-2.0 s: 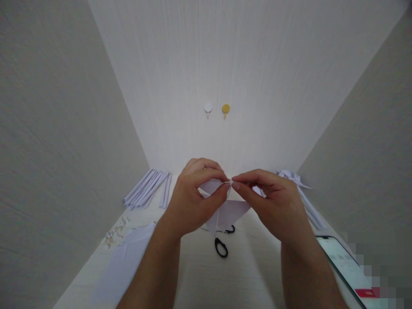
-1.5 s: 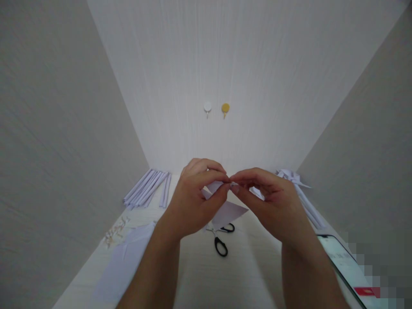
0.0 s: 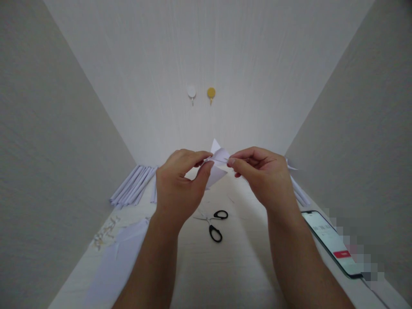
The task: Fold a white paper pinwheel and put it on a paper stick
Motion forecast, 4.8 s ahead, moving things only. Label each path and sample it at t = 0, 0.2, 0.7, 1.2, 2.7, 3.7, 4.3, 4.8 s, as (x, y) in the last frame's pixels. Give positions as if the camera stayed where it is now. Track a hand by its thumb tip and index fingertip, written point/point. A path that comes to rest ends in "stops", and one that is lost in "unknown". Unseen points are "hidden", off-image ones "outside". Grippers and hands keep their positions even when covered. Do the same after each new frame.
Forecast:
white paper pinwheel: (217, 165) (216, 159) (218, 171) (216, 183) (220, 188) (216, 192) (210, 197) (206, 190)
left hand: (210, 162)/(214, 160) (208, 161)/(207, 152) (212, 165)/(223, 162) (213, 165)/(220, 164) (219, 167)/(222, 173) (220, 169)/(219, 174) (221, 177)/(217, 173) (216, 177)/(212, 169)
right hand: (227, 159)/(229, 160) (229, 157)/(232, 159) (225, 161)/(228, 161) (225, 167)/(228, 166) (223, 171)/(226, 170) (221, 179)/(224, 173) (219, 185)/(219, 174) (219, 184)/(220, 181)

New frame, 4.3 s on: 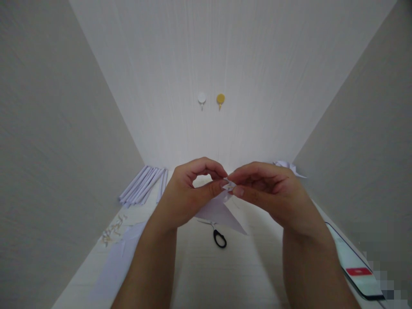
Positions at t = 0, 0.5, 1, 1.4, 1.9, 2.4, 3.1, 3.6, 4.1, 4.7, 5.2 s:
white paper pinwheel: (220, 202) (215, 194) (219, 182) (216, 178) (217, 184) (231, 193) (235, 220) (232, 217) (232, 206) (234, 205) (234, 212)
left hand: (231, 182)/(227, 179) (226, 183)/(222, 174) (226, 173)/(223, 168) (224, 174)/(225, 165) (223, 178)/(229, 180) (233, 185)/(235, 186) (238, 216)/(238, 217) (234, 214)/(237, 210) (225, 207)/(224, 205) (226, 208)/(231, 206) (234, 210)/(235, 214)
right hand: (230, 191)/(230, 179) (229, 189)/(230, 186) (235, 179)/(235, 174) (232, 180)/(233, 173) (228, 184)/(231, 177) (240, 190)/(242, 184) (240, 218)/(240, 216) (239, 219)/(242, 217) (243, 211)/(246, 209) (242, 212)/(245, 211) (241, 215)/(244, 212)

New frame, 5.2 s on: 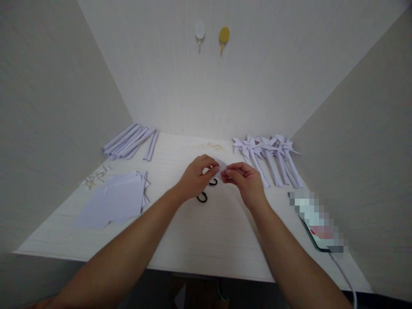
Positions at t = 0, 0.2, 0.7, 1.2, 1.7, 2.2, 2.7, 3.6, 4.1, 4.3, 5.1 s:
white paper pinwheel: (218, 168) (219, 168) (217, 171) (216, 173) (217, 173) (217, 173) (218, 172) (218, 171) (216, 176) (216, 173) (217, 178)

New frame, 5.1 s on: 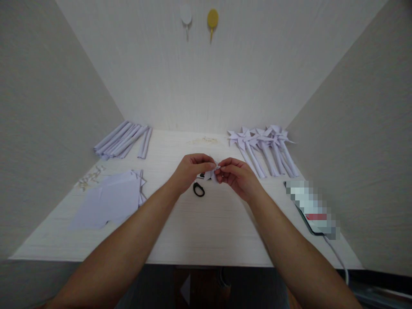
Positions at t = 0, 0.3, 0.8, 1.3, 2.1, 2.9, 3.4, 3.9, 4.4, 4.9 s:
white paper pinwheel: (212, 172) (211, 173) (212, 173) (211, 168) (212, 166) (213, 164) (215, 163) (218, 159) stops
left hand: (216, 166)/(215, 167) (218, 165)/(216, 167) (220, 164)/(216, 167) (215, 165)/(212, 160) (213, 165)/(213, 167) (213, 168)/(215, 169) (214, 170)/(218, 167) (220, 170)/(222, 158) (218, 166)/(216, 153) (215, 161)/(217, 160)
right hand: (221, 169)/(221, 167) (221, 170)/(220, 168) (222, 170)/(221, 168) (222, 169)/(223, 166) (221, 167)/(222, 166) (218, 171)/(220, 167) (216, 169)/(222, 168) (224, 161)/(229, 163) (220, 162)/(226, 164) (218, 163)/(225, 165)

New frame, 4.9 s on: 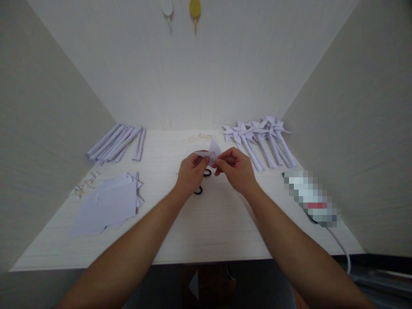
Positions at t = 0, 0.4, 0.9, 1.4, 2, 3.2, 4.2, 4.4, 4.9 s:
white paper pinwheel: (211, 154) (212, 154) (212, 155) (213, 152) (216, 156) (217, 160) (216, 159) (216, 159) (216, 163)
left hand: (210, 157)/(212, 157) (210, 159)/(210, 154) (205, 158)/(208, 156) (209, 159)/(211, 151) (217, 161)/(220, 159) (219, 166)/(222, 164) (218, 166)/(223, 163) (216, 167)/(220, 166) (209, 167)/(215, 164)
right hand: (213, 160)/(220, 161) (212, 161)/(219, 162) (211, 162)/(218, 163) (215, 156)/(222, 159) (218, 161)/(220, 162) (221, 164)/(220, 164) (218, 164)/(217, 164) (218, 164)/(219, 163) (217, 168)/(221, 164)

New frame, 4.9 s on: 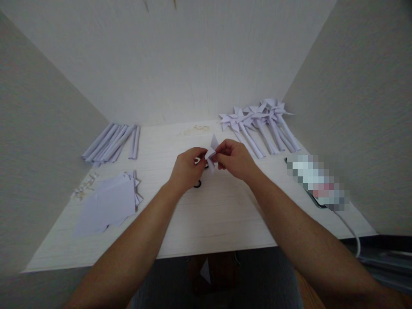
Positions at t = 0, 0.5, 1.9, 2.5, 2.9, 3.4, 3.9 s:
white paper pinwheel: (212, 154) (211, 156) (189, 178) (140, 228) (138, 196) (176, 161) (182, 147)
rolled white paper stick: (135, 142) (135, 142) (135, 142) (135, 142) (135, 142) (135, 138) (149, 146)
left hand: (204, 159)/(211, 155) (204, 160)/(211, 162) (189, 182)/(195, 182) (140, 232)/(145, 229) (142, 198)/(147, 197) (133, 144)/(131, 144) (136, 142)/(141, 147)
right hand: (214, 159)/(217, 154) (210, 157)/(216, 153) (183, 187)/(193, 181) (122, 263)/(141, 237) (123, 215)/(140, 201) (167, 170)/(172, 165) (174, 151)/(177, 145)

